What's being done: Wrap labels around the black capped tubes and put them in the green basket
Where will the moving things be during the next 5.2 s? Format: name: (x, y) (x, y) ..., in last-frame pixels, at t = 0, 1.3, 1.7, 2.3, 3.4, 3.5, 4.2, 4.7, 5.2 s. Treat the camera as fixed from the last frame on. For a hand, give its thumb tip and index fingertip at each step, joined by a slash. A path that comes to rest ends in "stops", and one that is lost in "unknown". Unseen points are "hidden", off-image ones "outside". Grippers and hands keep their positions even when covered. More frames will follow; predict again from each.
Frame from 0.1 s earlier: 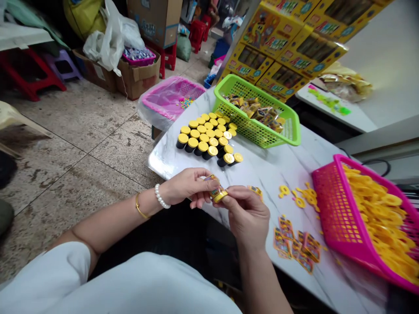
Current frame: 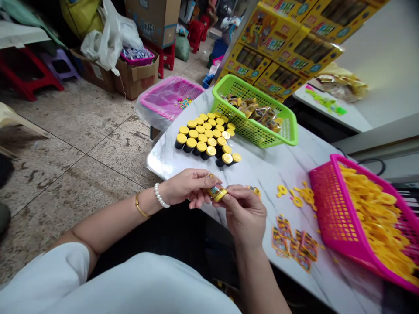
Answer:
labelled black tube with yellow cap: (217, 190) (239, 171) hidden hidden hidden hidden hidden hidden hidden
black tube with yellow cap: (225, 160) (225, 160) (225, 160) (225, 160) (225, 160) (225, 160) (225, 160) (226, 158) (237, 168)
yellow printed label sleeve: hidden hidden (258, 194) (245, 192) (224, 191) (223, 191) (215, 189) (206, 178) (202, 171)
left hand: (225, 182)/(216, 189) (232, 172)/(218, 177) (237, 188)/(219, 181) (240, 189)/(224, 188) (215, 190)/(215, 193) (214, 191)/(215, 191) (209, 189)/(210, 188) (207, 174)/(201, 176) (200, 169)/(197, 168)
right hand: (224, 196)/(229, 194) (243, 166)/(241, 158) (262, 184)/(258, 182) (251, 191)/(248, 195) (234, 187)/(219, 199) (230, 188)/(217, 201) (217, 189)/(211, 200) (223, 161)/(232, 157) (240, 169)/(236, 159)

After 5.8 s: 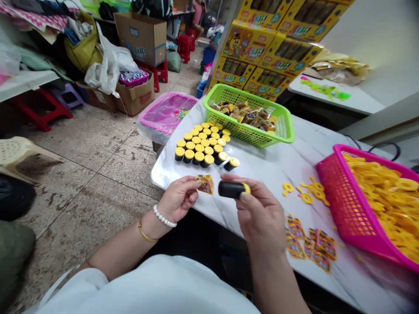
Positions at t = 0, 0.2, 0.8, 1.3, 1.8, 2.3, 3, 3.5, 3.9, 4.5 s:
black tube with yellow cap: (234, 189) (224, 188) (223, 191) (216, 196) (262, 155) (248, 166) (249, 164) (249, 164) (247, 161) (251, 163)
yellow printed label sleeve: (205, 184) (207, 186) (209, 188) (205, 191) (256, 152) (245, 162) (249, 162) (249, 162) (247, 160) (250, 162)
left hand: (202, 183)/(195, 183) (202, 185)/(193, 186) (204, 183)/(199, 184) (213, 191)/(209, 186) (280, 157)/(263, 151) (257, 164)/(250, 156) (265, 171)/(254, 161) (266, 167)/(250, 161) (259, 161)/(247, 160) (256, 167)/(254, 154)
right hand: (236, 188)/(233, 181) (226, 186)/(228, 183) (224, 189)/(226, 185) (218, 203)/(222, 187) (267, 168)/(276, 154) (255, 176)/(263, 166) (258, 168)/(255, 169) (264, 164)/(251, 172) (251, 170)/(253, 159) (259, 166)/(252, 167)

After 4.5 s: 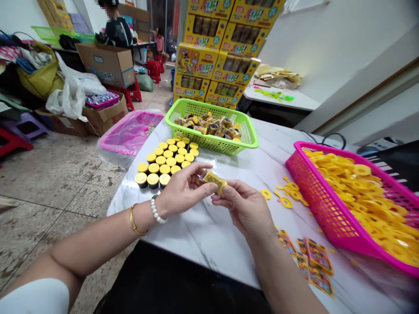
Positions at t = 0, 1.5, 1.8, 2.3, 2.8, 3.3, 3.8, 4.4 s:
black tube with yellow cap: (215, 182) (210, 193) (215, 193) (210, 187) (214, 188) (212, 195) (211, 197) (213, 184)
yellow printed label sleeve: (213, 181) (209, 192) (214, 192) (208, 186) (213, 187) (210, 194) (210, 196) (211, 183)
left hand: (219, 188)/(217, 171) (218, 175)/(208, 196) (218, 177)/(212, 194) (221, 185)/(210, 189) (216, 175)/(209, 190) (218, 177)/(204, 191) (218, 181)/(208, 193) (217, 183)/(214, 179)
right hand: (221, 187)/(219, 186) (216, 199)/(217, 191) (223, 197)/(227, 196) (212, 195)/(218, 190) (217, 197)/(218, 183) (218, 200)/(218, 192) (216, 202)/(218, 198) (218, 195)/(222, 185)

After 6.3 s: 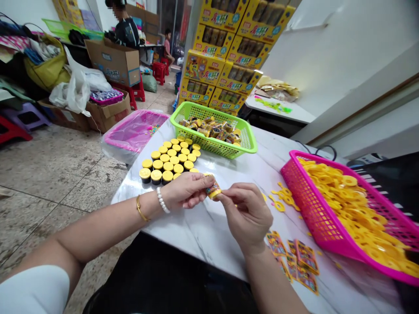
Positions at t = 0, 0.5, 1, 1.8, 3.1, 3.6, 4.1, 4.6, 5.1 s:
black tube with yellow cap: (213, 189) (216, 186) (209, 186) (218, 187) (221, 197) (220, 196) (219, 199) (221, 205) (235, 190)
yellow printed label sleeve: (212, 188) (214, 185) (206, 185) (217, 187) (219, 196) (218, 195) (218, 198) (220, 205) (233, 189)
left hand: (220, 175)/(212, 192) (217, 172)/(211, 185) (222, 179)/(209, 188) (225, 199)/(222, 183) (220, 205)/(223, 195) (225, 198)/(218, 194) (222, 205)/(221, 197) (227, 192)/(212, 203) (227, 195)/(223, 203)
right hand: (219, 194)/(222, 193) (217, 195)/(219, 184) (214, 194)/(215, 179) (224, 195)/(224, 185) (229, 194)/(226, 199) (223, 206)/(228, 195) (223, 202)/(224, 206) (229, 205)/(230, 201) (243, 185)/(242, 179)

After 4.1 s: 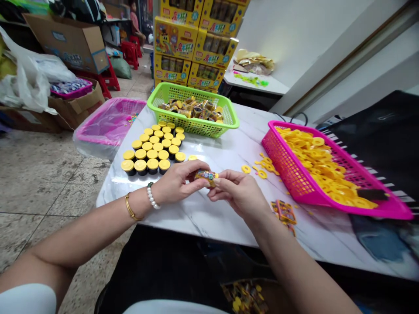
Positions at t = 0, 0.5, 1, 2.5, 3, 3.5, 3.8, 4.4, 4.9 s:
black tube with yellow cap: (207, 178) (209, 183) (220, 166) hidden hidden hidden hidden hidden hidden
yellow printed label sleeve: (206, 177) (208, 183) (218, 166) hidden hidden hidden hidden hidden hidden
yellow printed label sleeve: hidden hidden hidden (190, 216) (192, 203) (183, 210) (173, 214) (155, 192) (171, 173)
left hand: (210, 183)/(208, 176) (213, 169)/(201, 183) (212, 171)/(211, 181) (189, 208)/(183, 208) (179, 209)/(179, 216) (175, 210)/(172, 215) (178, 222)/(175, 215) (155, 193)/(155, 193) (169, 173)/(165, 175)
right hand: (211, 180)/(213, 184) (216, 181)/(218, 177) (227, 160)/(226, 154) (186, 207)/(182, 198) (196, 195)/(194, 202) (191, 204)/(189, 209) (177, 207)/(186, 223) (191, 163)/(194, 157) (196, 166)/(189, 161)

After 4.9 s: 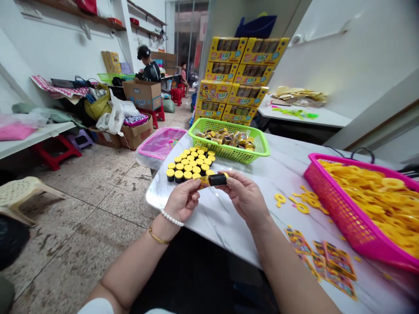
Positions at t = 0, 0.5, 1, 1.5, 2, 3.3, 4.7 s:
black tube with yellow cap: (218, 179) (218, 183) (217, 182) (207, 187) (203, 189) (215, 184) (223, 183)
yellow printed label sleeve: (204, 181) (205, 183) (206, 184) (202, 188) (201, 188) (214, 183) (221, 182)
left hand: (202, 181)/(199, 182) (202, 178)/(199, 182) (200, 183)/(198, 184) (206, 191)/(203, 186) (210, 189)/(209, 183) (215, 170)/(209, 185) (212, 172)/(214, 180)
right hand: (224, 177)/(219, 174) (219, 184)/(221, 179) (223, 183)/(219, 175) (213, 193)/(211, 179) (210, 193)/(209, 184) (218, 185)/(220, 181) (218, 189)/(222, 176)

